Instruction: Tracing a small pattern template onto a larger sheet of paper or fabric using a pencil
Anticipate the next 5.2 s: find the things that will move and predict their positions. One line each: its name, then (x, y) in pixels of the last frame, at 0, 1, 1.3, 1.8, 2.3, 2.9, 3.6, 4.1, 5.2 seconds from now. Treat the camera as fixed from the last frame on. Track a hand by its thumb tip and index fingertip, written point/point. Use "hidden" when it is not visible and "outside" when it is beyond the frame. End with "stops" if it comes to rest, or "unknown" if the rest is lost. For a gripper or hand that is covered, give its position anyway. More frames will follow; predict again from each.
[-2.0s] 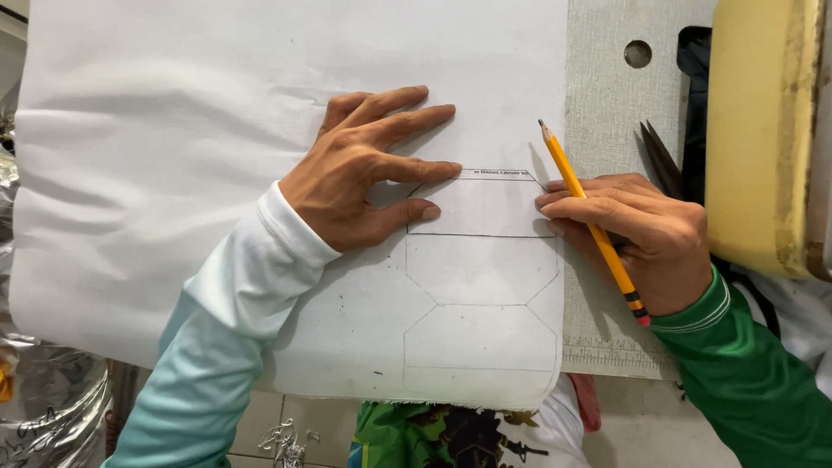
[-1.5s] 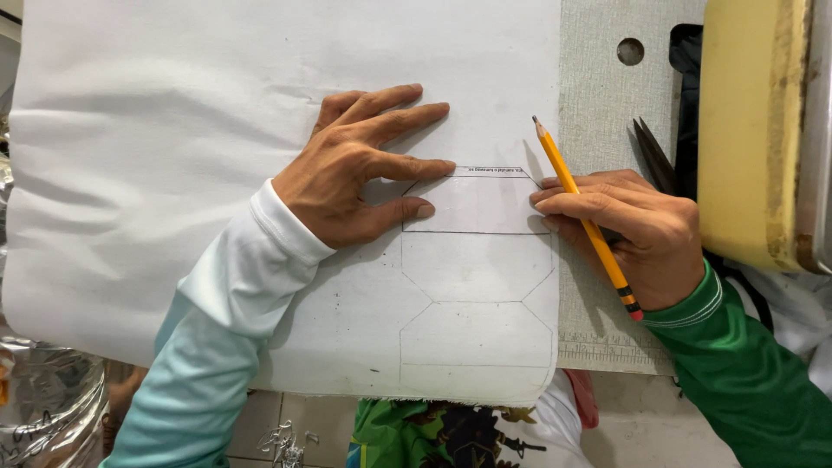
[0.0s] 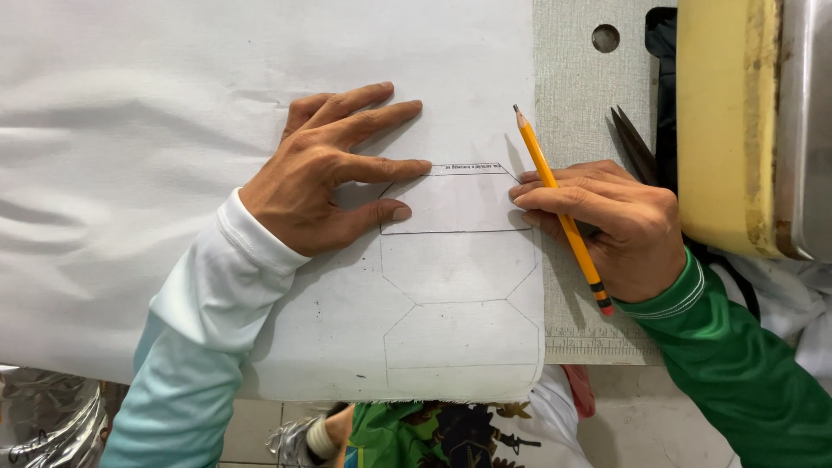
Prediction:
yellow pencil: (562, 209) (560, 208) (561, 208) (563, 208) (563, 212) (657, 296) (603, 291) (600, 301) (605, 293)
small white pattern template: (455, 199) (457, 198) (456, 197) (459, 197) (476, 197) stops
left hand: (409, 210)/(427, 175) (406, 210)/(429, 171) (406, 212)/(428, 169) (392, 203)/(448, 200) (490, 203)/(504, 204) (464, 211)/(522, 214) stops
right hand: (528, 212)/(521, 202) (527, 210)/(523, 203) (529, 209)/(523, 202) (529, 209)/(524, 201) (530, 214)/(526, 204) (632, 274)/(614, 221) (578, 273)/(581, 243) (579, 268)/(576, 247) (588, 257)/(576, 247)

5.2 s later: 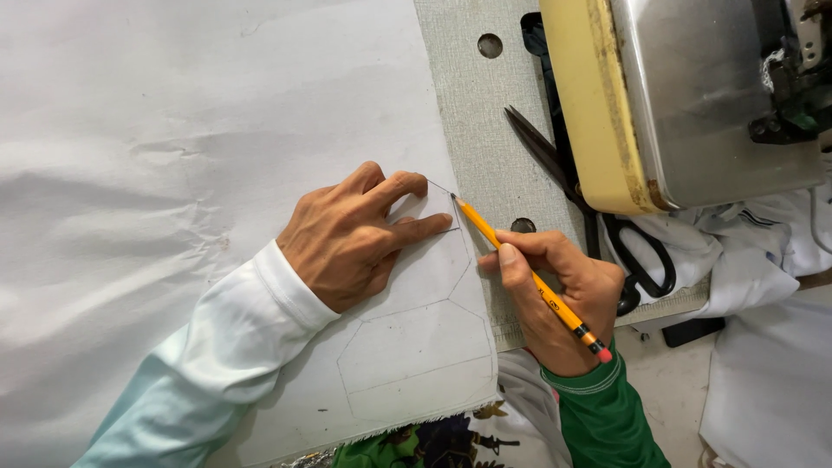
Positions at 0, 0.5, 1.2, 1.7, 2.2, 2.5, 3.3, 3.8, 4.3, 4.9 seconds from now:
yellow pencil: (530, 277) (536, 321) (527, 308) (549, 311) (525, 203) (520, 204) (547, 242) (560, 247) (520, 212) (566, 248)
right hand: (509, 247)/(498, 240) (507, 285)/(504, 274) (501, 275)/(498, 264) (515, 281)/(516, 265) (489, 194)/(481, 176) (484, 193)/(470, 184) (508, 215)/(497, 211) (524, 220)/(512, 211) (481, 204)/(470, 183) (518, 232)/(511, 207)

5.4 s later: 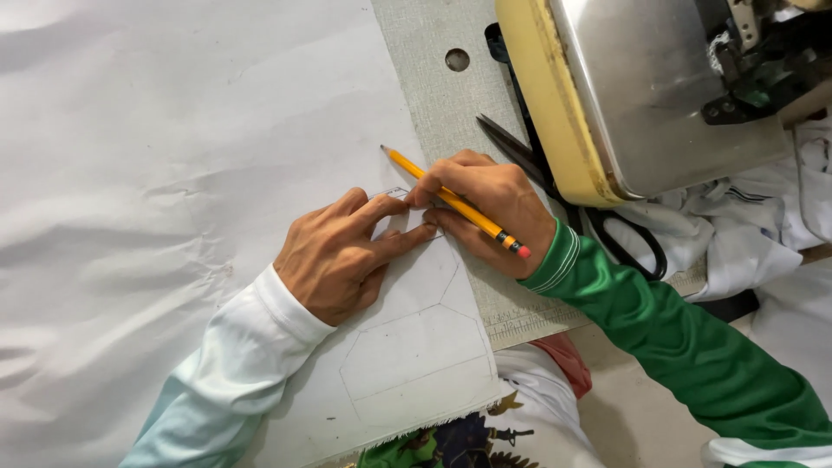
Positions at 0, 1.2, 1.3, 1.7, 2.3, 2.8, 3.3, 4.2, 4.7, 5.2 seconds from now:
yellow pencil: (455, 200) (447, 206) (445, 208) (449, 211) (420, 98) (400, 154) (431, 155) (474, 140) (443, 149) (392, 215)
left hand: (368, 245)/(431, 228) (371, 251)/(393, 226) (427, 285)/(413, 231) (448, 306)/(411, 238) (446, 307)/(407, 236) (443, 305)/(405, 235) (446, 305)/(407, 234) (446, 302)/(412, 231) (448, 305)/(411, 233) (442, 297)/(406, 248)
right hand: (427, 205)/(425, 204) (415, 211)/(418, 210) (411, 213)/(416, 213) (413, 216)/(415, 211) (376, 122)/(367, 130) (362, 172)/(359, 174) (388, 171)/(379, 179) (425, 158)/(426, 173) (393, 155)/(379, 138) (375, 229)/(348, 222)

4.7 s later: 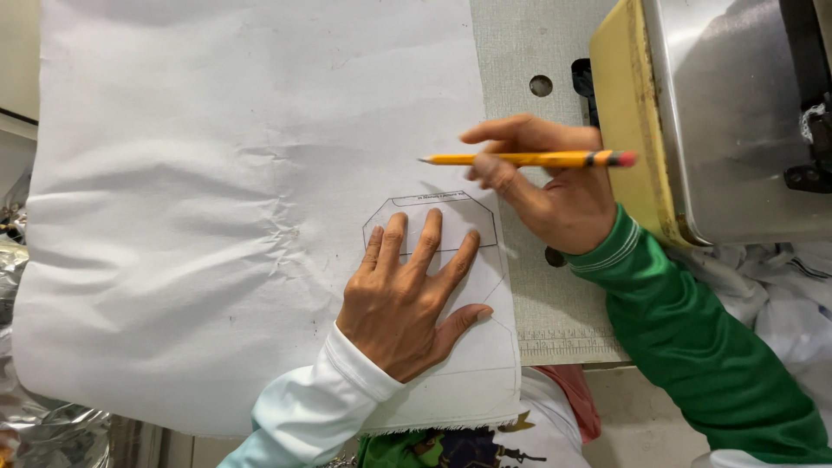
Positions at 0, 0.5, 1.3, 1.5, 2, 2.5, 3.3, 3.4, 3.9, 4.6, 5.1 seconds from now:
yellow pencil: (526, 159) (460, 212) (407, 234) (403, 240) (213, 262) (305, 276) (325, 261) (325, 260) (315, 263) (294, 298) (323, 318)
left hand: (495, 308)/(471, 234) (489, 300)/(462, 247) (377, 230)/(382, 231) (352, 220)/(358, 244) (240, 216)/(240, 228) (339, 235)/(348, 224) (362, 230)/(367, 220) (361, 234)/(365, 220) (355, 234)/(358, 232) (336, 266)/(341, 253) (344, 275)/(347, 266)
right hand: (479, 156)/(467, 139) (444, 221)/(416, 211) (438, 225)/(405, 230) (444, 223)/(398, 231) (425, 228)/(396, 235) (427, 226)/(384, 240) stops

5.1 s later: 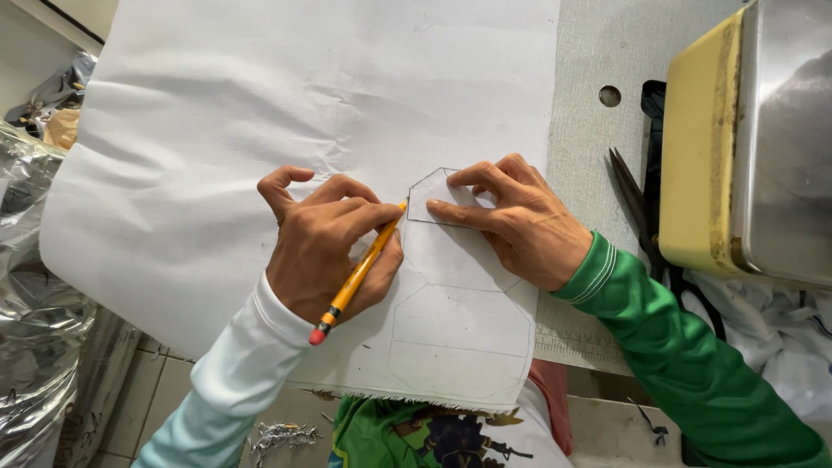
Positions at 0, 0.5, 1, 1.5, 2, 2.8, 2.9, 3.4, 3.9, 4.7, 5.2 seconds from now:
yellow pencil: (363, 268) (381, 302) (384, 312) (341, 104) (379, 58) (401, 90) stops
small white pattern template: (471, 199) (471, 199) (471, 199) (470, 173) (480, 163) (473, 153) stops
left hand: (391, 232)/(398, 223) (393, 252)/(404, 243) (392, 256)/(403, 252) (371, 81)/(384, 64) (438, 73)/(414, 1) (439, 138)/(439, 38) stops
right hand: (471, 209)/(430, 208) (476, 208)/(431, 208) (474, 206)/(433, 208) (470, 188)/(462, 171) (492, 176)/(533, 168) (514, 146)/(516, 131) (509, 150)/(518, 133) (510, 148)/(522, 136) (509, 147)/(521, 134) (509, 163)/(519, 134) (509, 163)/(520, 134)

